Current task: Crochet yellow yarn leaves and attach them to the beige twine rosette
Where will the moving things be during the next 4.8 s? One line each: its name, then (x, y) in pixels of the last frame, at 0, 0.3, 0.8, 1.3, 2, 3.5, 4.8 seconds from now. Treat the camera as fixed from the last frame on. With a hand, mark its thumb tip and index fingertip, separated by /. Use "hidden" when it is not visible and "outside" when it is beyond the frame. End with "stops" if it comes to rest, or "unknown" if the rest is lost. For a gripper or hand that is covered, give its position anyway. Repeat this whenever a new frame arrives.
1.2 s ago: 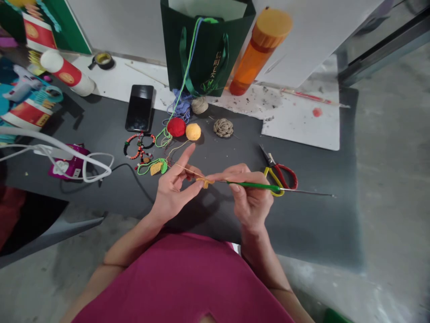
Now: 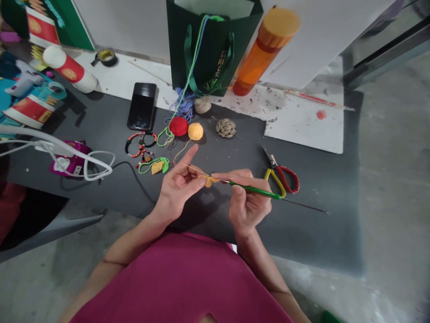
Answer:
green-handled crochet hook: (255, 190) (258, 186) (257, 187) (255, 178) (245, 184) (258, 182) (245, 189)
small yellow crocheted leaf: (210, 181) (208, 181) (209, 182) (213, 184) (218, 184) (210, 188) (207, 180)
left hand: (209, 179)/(201, 146) (208, 177)/(201, 147) (209, 179)/(202, 146) (212, 182)/(199, 143) (217, 188)/(197, 142) (211, 186)/(205, 142) (209, 179)/(199, 142)
right hand: (235, 186)/(231, 182) (239, 184)/(237, 181) (237, 185)/(235, 182) (241, 178)/(236, 178) (228, 180)/(230, 179) (241, 182)/(237, 181) (221, 185)/(222, 183)

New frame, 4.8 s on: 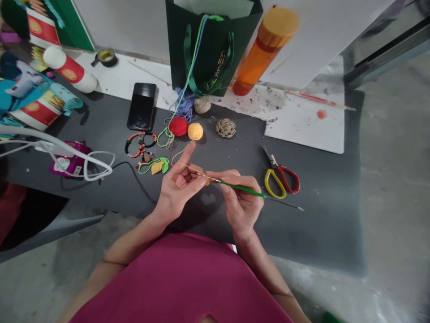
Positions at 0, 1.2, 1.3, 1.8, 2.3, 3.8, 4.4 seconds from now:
green-handled crochet hook: (245, 189) (249, 160) (250, 160) (249, 162) (250, 161) (244, 188) (247, 173)
small yellow crocheted leaf: (207, 180) (214, 166) (214, 166) (213, 169) (213, 172) (213, 171) (212, 169)
left hand: (209, 179)/(198, 142) (213, 167)/(211, 141) (212, 167)/(210, 138) (212, 169)/(208, 136) (212, 169)/(212, 142) (214, 168)/(205, 136) (213, 167)/(207, 138)
right hand: (221, 185)/(222, 183) (234, 160)/(236, 160) (234, 161)/(235, 160) (232, 163)/(234, 162) (235, 162)/(235, 163) (219, 178)/(222, 171) (228, 172)/(229, 165)

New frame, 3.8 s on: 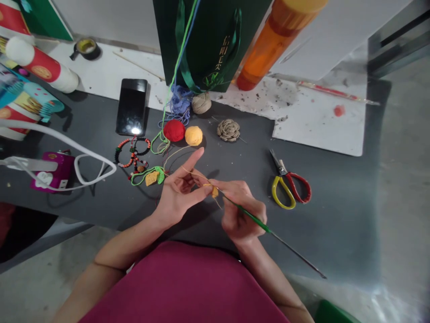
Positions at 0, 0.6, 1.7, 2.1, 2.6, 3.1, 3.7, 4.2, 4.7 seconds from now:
green-handled crochet hook: (252, 217) (256, 200) (260, 191) (257, 202) (260, 192) (254, 203) (247, 221) (244, 214) (244, 212)
left hand: (215, 187)/(204, 146) (214, 187)/(207, 147) (211, 185)/(208, 153) (210, 182)/(205, 152) (209, 182)/(206, 152) (210, 181)/(204, 150) (205, 181)/(194, 150) (211, 183)/(201, 146) (208, 183)/(204, 150)
right hand: (222, 199)/(225, 196) (233, 194)/(233, 189) (237, 187)/(232, 185) (232, 193)/(233, 189) (236, 188)/(234, 186) (228, 192)/(229, 189) (219, 197)/(216, 194) (218, 194)/(214, 191) (217, 194)/(214, 191)

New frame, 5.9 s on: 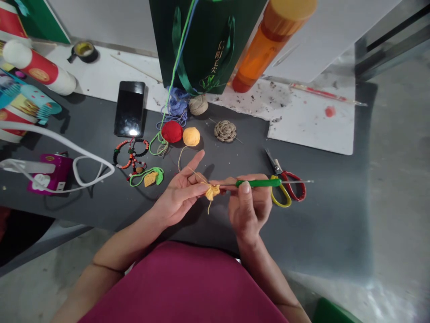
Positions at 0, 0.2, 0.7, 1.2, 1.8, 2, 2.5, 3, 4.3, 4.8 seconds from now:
green-handled crochet hook: (259, 183) (256, 178) (250, 188) (243, 202) (263, 188) (260, 180) (241, 210) (259, 192) (251, 191) (261, 185)
left hand: (210, 186)/(205, 151) (212, 189)/(210, 154) (211, 187)/(209, 157) (215, 189)/(209, 156) (213, 188)/(210, 159) (215, 189)/(214, 163) (214, 188)/(206, 156) (212, 186)/(208, 157) (212, 187)/(205, 155) (212, 185)/(211, 161)
right hand: (241, 184)/(238, 182) (240, 181)/(235, 180) (228, 187)/(227, 184) (218, 192)/(220, 190) (243, 185)/(239, 183) (246, 182)/(240, 182) (216, 194)/(217, 191) (238, 188)/(237, 186) (230, 189)/(228, 186) (247, 185)/(240, 185)

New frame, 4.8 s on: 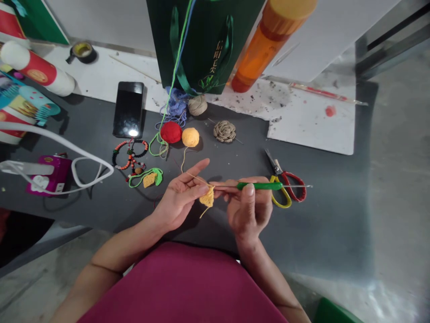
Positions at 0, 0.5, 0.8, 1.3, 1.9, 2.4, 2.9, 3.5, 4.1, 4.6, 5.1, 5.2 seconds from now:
green-handled crochet hook: (261, 186) (237, 208) (248, 195) (246, 180) (239, 181) (240, 194) (243, 176) (237, 190) (240, 173) (244, 175) (260, 172) (261, 171)
small yellow crocheted leaf: (208, 196) (210, 200) (209, 200) (209, 201) (217, 188) (213, 203) (220, 185) (213, 181) (216, 183) (220, 183) (218, 182) (216, 182)
left hand: (211, 186)/(210, 162) (213, 190)/(206, 160) (212, 189)/(209, 162) (214, 191)/(215, 169) (217, 193)/(207, 157) (216, 199)/(204, 153) (228, 186)/(204, 126) (218, 175)/(199, 133) (218, 183)/(213, 146) (219, 186)/(214, 146) (217, 180)/(212, 142) (217, 179)/(213, 142)
right hand: (246, 186)/(239, 186) (214, 194)/(213, 190) (228, 192)/(225, 188) (234, 180)/(227, 182) (221, 179)/(217, 175) (219, 194)/(212, 186) (228, 174)/(222, 170) (215, 178)/(214, 175) (225, 173)/(223, 172) (230, 174)/(228, 174) (248, 171)/(242, 170) (248, 171)/(243, 170)

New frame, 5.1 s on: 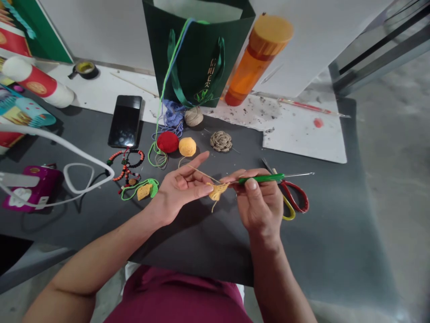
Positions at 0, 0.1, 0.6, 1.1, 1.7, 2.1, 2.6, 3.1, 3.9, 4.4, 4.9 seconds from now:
green-handled crochet hook: (261, 179) (261, 178) (265, 178) (262, 178) (264, 178) (263, 178) (264, 178) (265, 179) (266, 186) (267, 185) (266, 181)
left hand: (216, 189)/(209, 150) (216, 187)/(210, 151) (214, 186)/(212, 154) (214, 190)/(210, 153) (216, 187)/(207, 148) (215, 187)/(205, 147) (215, 187)/(211, 154) (215, 187)/(211, 155) (215, 186)/(209, 155) (214, 186)/(209, 157) (215, 188)/(211, 158)

